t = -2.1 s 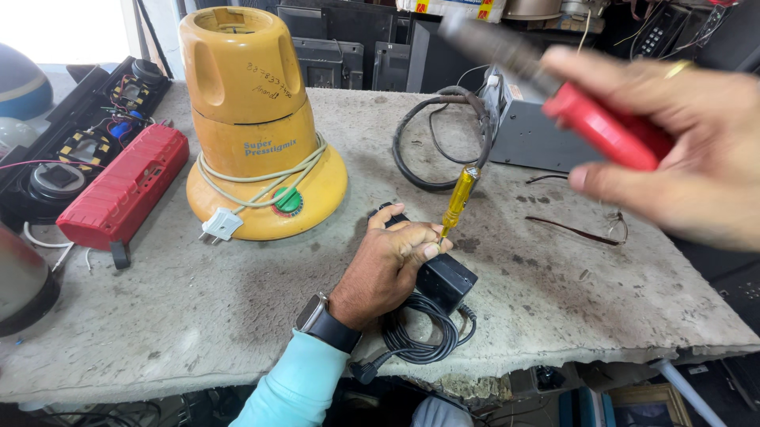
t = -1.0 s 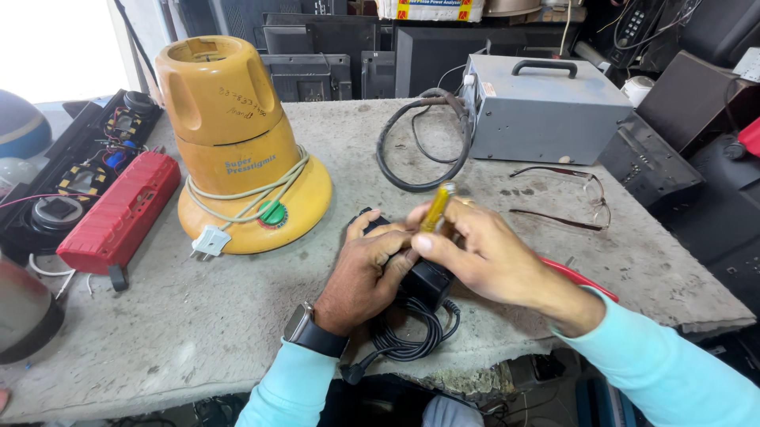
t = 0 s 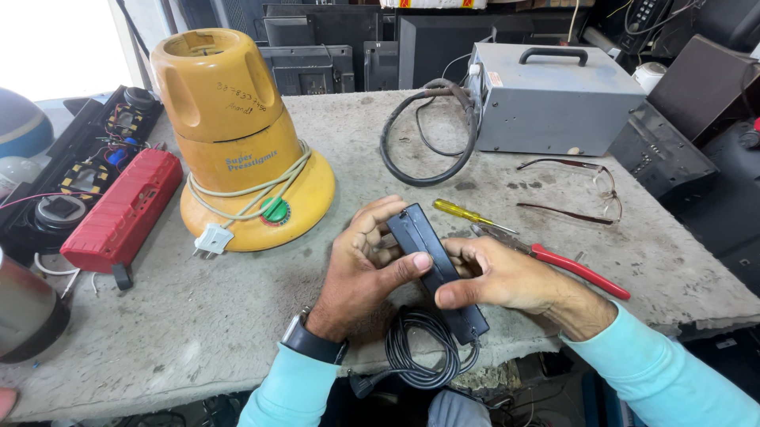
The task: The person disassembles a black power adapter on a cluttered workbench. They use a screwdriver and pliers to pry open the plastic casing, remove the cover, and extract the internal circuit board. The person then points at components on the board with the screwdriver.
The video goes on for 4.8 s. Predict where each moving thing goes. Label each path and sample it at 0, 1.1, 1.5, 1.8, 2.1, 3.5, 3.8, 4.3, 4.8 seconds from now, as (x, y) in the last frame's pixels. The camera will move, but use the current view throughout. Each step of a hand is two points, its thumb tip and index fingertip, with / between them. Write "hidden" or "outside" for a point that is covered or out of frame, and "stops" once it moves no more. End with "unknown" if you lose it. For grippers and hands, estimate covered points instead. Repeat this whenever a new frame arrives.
power adapter body (circuit board with cable): (436, 272) (426, 265) (407, 250) (388, 239) (380, 242) (381, 230) (383, 240) (387, 247) (389, 247)
black plastic adapter cover: hidden (464, 244) (477, 226) (507, 240) (469, 245) (448, 227) (461, 233) (494, 256) (478, 238)
left hand: (423, 259)/(407, 205) (424, 264)/(426, 236) (409, 244)/(406, 217) (361, 213)/(379, 198) (344, 202)/(385, 209) (430, 303)/(428, 275) (428, 303)/(431, 283) (431, 303)/(435, 274) (438, 305)/(439, 280)
right hand: (442, 288)/(423, 270) (480, 277)/(449, 255) (464, 257)/(460, 222) (487, 254)/(476, 218) (454, 264)/(445, 230) (430, 244)/(434, 217) (441, 235)/(436, 226) (478, 279)/(468, 225) (477, 260)/(444, 220)

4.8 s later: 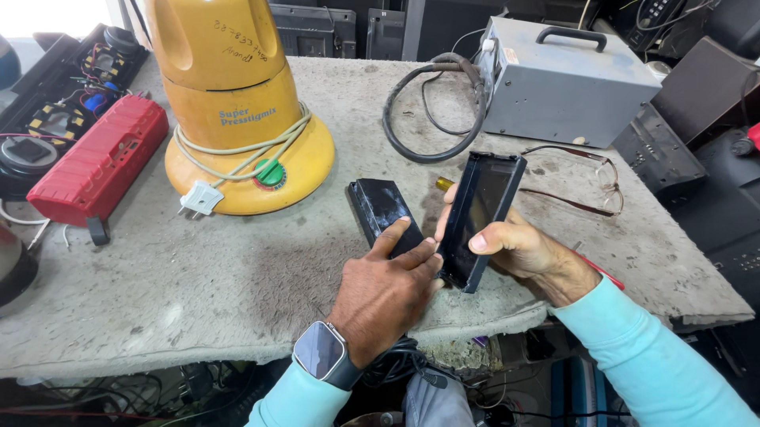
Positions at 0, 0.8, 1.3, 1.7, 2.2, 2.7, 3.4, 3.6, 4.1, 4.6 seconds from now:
power adapter body (circuit board with cable): (387, 222) (402, 237) (383, 216) (428, 242) (412, 258) (422, 240) (445, 250) (453, 247) (460, 253) (447, 264)
black plastic adapter cover: (480, 219) (485, 220) (461, 207) (455, 226) (455, 267) (443, 236) (471, 245) (476, 243) (480, 262) (506, 138)
left hand: (432, 284)/(436, 259) (437, 298)/(415, 197) (432, 285)/(437, 257) (443, 283)/(433, 231) (454, 362)/(396, 297) (405, 220)/(431, 211) (441, 234)/(440, 243) (459, 243)/(451, 250) (442, 229)/(439, 255) (391, 233)/(421, 250)
right hand: (477, 242)/(446, 198) (479, 239)/(457, 190) (461, 227)/(508, 146) (456, 243)/(446, 184) (453, 303)/(446, 234) (424, 268)/(457, 205) (432, 283)/(475, 214) (444, 287)/(471, 214) (440, 292)/(483, 239) (491, 158)/(514, 118)

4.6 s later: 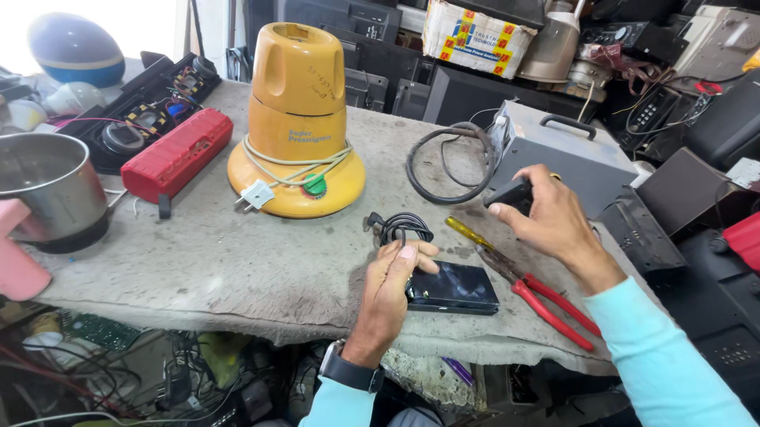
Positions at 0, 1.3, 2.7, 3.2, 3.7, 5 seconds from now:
power adapter body (circuit board with cable): (451, 287) (439, 294) (439, 294) (439, 294) (439, 294) (459, 269)
black plastic adapter cover: (511, 195) (494, 217) stops
left hand: (409, 251)/(431, 271) (442, 333)/(424, 278) outside outside outside/(332, 414) (451, 309)/(463, 243)
right hand: (497, 209)/(518, 181) (610, 345)/(600, 325) unknown

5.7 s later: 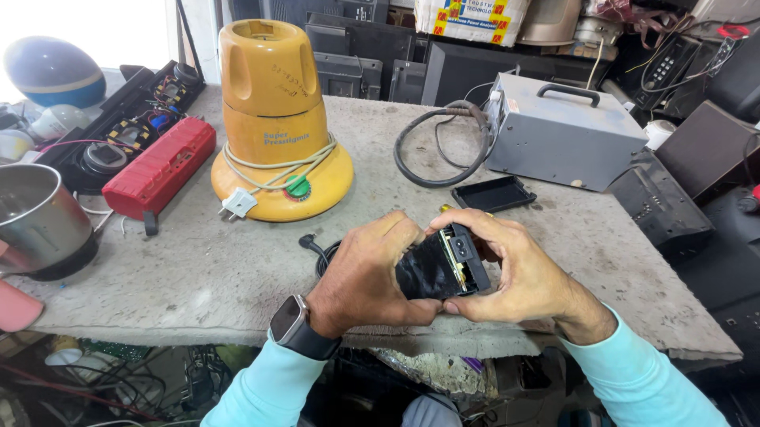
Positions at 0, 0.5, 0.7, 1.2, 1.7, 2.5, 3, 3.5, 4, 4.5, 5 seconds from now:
yellow-handled screwdriver: (445, 209) (445, 209) (445, 209) (471, 225) (500, 202) (450, 245) (462, 291) (489, 233) (480, 237) (492, 285) (558, 261)
power adapter body (circuit board with cable): (437, 266) (447, 245) (431, 254) (423, 265) (416, 270) (410, 270) (417, 270) stops
left hand: (436, 302)/(421, 246) (434, 287)/(425, 238) (428, 278)/(413, 240) (422, 292)/(414, 243) (400, 271)/(400, 245) (409, 306)/(405, 257) (407, 304)/(398, 254) (406, 306)/(400, 255) (407, 307)/(402, 256) (405, 305)/(400, 254) (411, 301)/(398, 250)
right hand: (450, 308)/(433, 227) (478, 291)/(464, 192) (536, 241)/(540, 198) (492, 226)/(499, 220) (492, 212)/(506, 169) (460, 262)/(473, 246) (480, 306)/(500, 287) (504, 240)/(525, 215) (485, 253)/(497, 229) (494, 303)/(522, 287) (563, 267)/(583, 247)

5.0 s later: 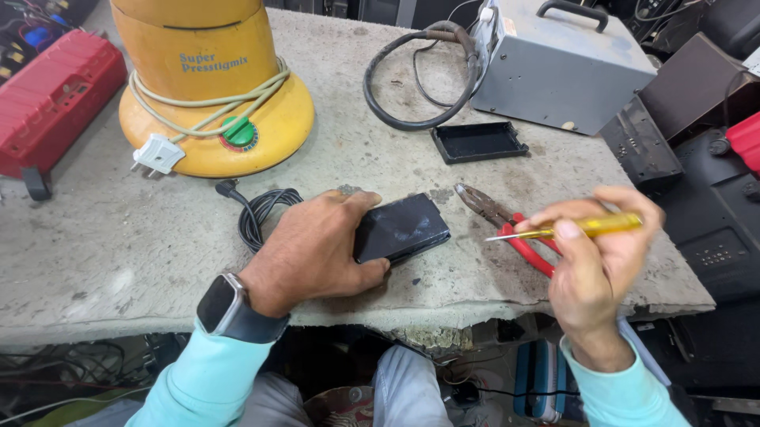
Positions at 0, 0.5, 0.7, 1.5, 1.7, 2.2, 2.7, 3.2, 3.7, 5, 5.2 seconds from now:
yellow-handled screwdriver: (572, 229) (483, 208) (485, 215) (453, 180) (457, 171) (460, 152) (454, 146) (449, 154) (447, 158) (467, 164) (469, 161)
power adapter body (circuit board with cable): (395, 230) (429, 213) (423, 222) (386, 203) (381, 195) (356, 172) (368, 196) (371, 201) (370, 215) (382, 210) (382, 217)
black adapter casing shell: hidden hidden hidden (429, 192) (411, 200) (401, 198) (400, 214) (401, 217) (405, 225) (399, 202) (402, 197)
left hand: (385, 266)/(370, 206) (437, 261)/(424, 190) (431, 276)/(425, 196) (400, 262)/(390, 160) (387, 232)/(394, 163) (359, 123)/(372, 132) (377, 153)/(381, 155) (379, 154)/(376, 154) (373, 142)/(378, 158) (371, 145)/(346, 165) (333, 241)/(310, 216)
right hand: (558, 223)/(583, 201) (441, 265)/(426, 179) (428, 277)/(425, 178) (400, 251)/(391, 158) (408, 229)/(398, 153) (435, 157)/(404, 143) (418, 164)/(409, 129) (418, 171)/(408, 160) (425, 184)/(412, 174) (439, 188)/(426, 152) (440, 191)/(424, 124)

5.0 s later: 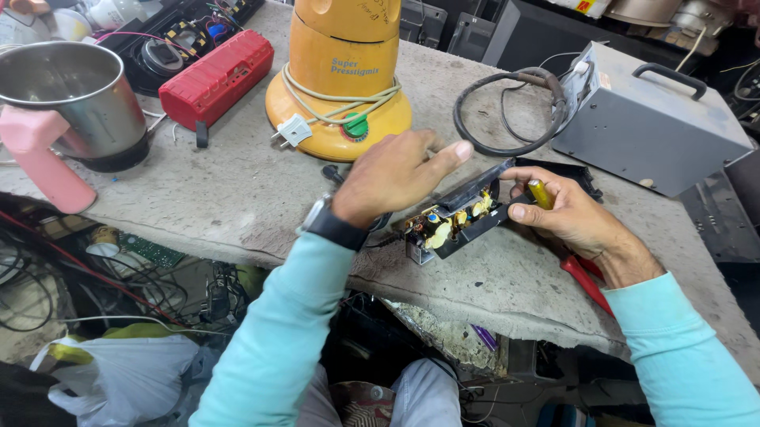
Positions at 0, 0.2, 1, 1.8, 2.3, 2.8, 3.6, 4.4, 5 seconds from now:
yellow-handled screwdriver: (541, 197) (544, 195) (580, 160) (615, 135) (506, 154) (485, 190) (502, 180) (561, 237) (545, 251)
power adapter body (circuit board with cable): (451, 223) (456, 226) (428, 207) (417, 203) (425, 217) (420, 218) (437, 207) (452, 229) (456, 238)
black adapter casing shell: (470, 218) (474, 214) (509, 181) (552, 108) (466, 134) stops
left hand: (467, 160)/(435, 174) (418, 232)/(400, 208) (372, 228)/(364, 220) (418, 248)/(380, 195) (392, 264)/(394, 200) (381, 258)/(395, 194) (398, 243)/(392, 181) (394, 262)/(390, 245) (392, 267)/(392, 220)
right hand: (511, 214)/(503, 180) (512, 215)/(507, 155) (538, 144)/(540, 148) (576, 108)/(601, 106) (485, 169)/(500, 138) (461, 202)/(454, 198) (477, 194)/(471, 191) (518, 255)/(524, 195) (505, 265)/(516, 207)

